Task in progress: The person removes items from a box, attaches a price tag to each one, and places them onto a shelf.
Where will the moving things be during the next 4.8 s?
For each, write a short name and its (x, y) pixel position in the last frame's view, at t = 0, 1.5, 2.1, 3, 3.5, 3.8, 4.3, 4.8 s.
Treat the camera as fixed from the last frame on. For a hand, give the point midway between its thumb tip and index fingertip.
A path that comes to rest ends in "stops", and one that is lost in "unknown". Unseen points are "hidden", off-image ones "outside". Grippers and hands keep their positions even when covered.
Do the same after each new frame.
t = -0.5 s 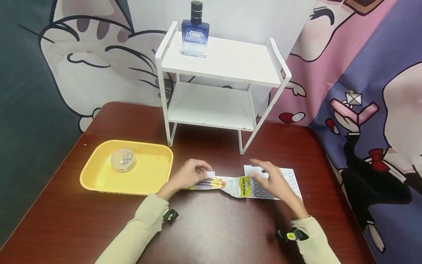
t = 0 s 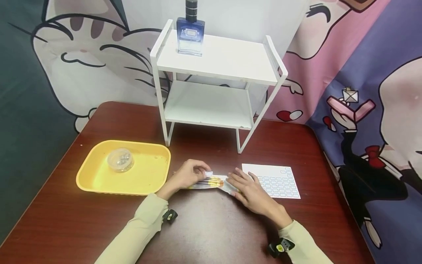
small white price sticker: (209, 174) (206, 179) (206, 180) (207, 179) hidden hidden hidden (204, 181)

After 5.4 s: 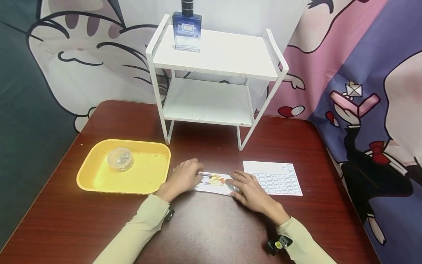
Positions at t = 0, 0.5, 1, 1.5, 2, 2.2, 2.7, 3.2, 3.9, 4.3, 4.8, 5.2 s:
small white price sticker: (206, 179) (206, 179) (206, 179) (206, 179) (206, 179) (206, 179) (206, 179) (206, 179) (206, 179) (212, 172) (227, 150) (241, 112)
yellow and clear pack of paintbrushes: (212, 183) (212, 183) (212, 183) (212, 183) (212, 183) (212, 183) (210, 184) (211, 183) (212, 182) (218, 177) (231, 155) (243, 117)
left hand: (201, 175) (194, 152) (157, 91) (149, 69) (151, 66) stops
right hand: (228, 189) (227, 184) (222, 181) (213, 175) (205, 180) (204, 181) (204, 182) (207, 185) (205, 178) (210, 173) (225, 150) (240, 110)

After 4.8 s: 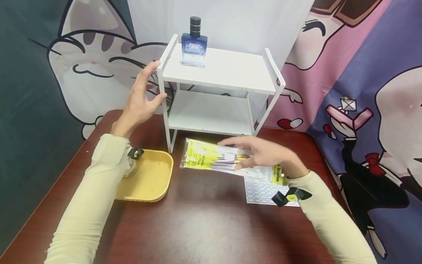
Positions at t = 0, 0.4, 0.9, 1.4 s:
small white price sticker: (229, 156) (242, 121) (243, 72) hidden
yellow and clear pack of paintbrushes: (233, 161) (244, 125) (250, 79) (239, 71)
right hand: (227, 157) (242, 119) (243, 72) (231, 66)

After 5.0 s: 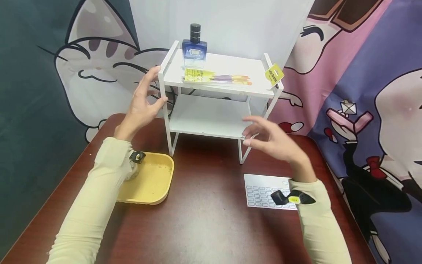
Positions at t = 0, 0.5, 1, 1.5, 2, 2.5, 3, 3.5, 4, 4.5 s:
small round clear container of metal pieces: (133, 171) (133, 171) (133, 171) (133, 171) (133, 171) (133, 171) (123, 168) (121, 170) (118, 172) (117, 174)
left hand: (162, 82) (152, 89) (125, 136) (92, 164) (97, 174) stops
right hand: (243, 132) (215, 157) (190, 156) (150, 157) (128, 166) (125, 167) (120, 169) (120, 172) (116, 173) (118, 177)

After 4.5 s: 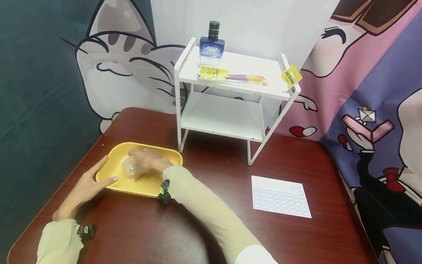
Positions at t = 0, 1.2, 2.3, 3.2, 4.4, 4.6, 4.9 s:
small round clear container of metal pieces: (132, 166) (145, 156) (201, 157) (214, 181) stops
left hand: (109, 166) (109, 165) (109, 165) (109, 165) (207, 179) (236, 196) (262, 206)
right hand: (129, 169) (140, 158) (198, 158) (212, 184) (289, 187) stops

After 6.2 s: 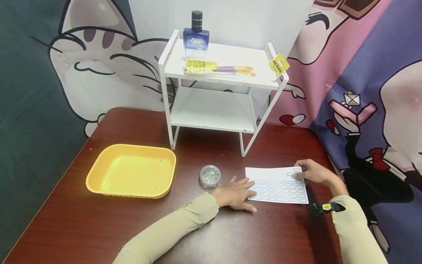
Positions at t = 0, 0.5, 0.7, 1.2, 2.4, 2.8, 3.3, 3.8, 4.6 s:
white sheet of blue-bordered labels: (276, 184) (270, 179) (266, 177) (266, 175) (255, 174) stops
left hand: (257, 204) (265, 180) (266, 164) (266, 156) (254, 148) (251, 150) (250, 154) stops
right hand: (294, 177) (287, 168) (283, 165) (279, 161) (275, 160) (275, 164) stops

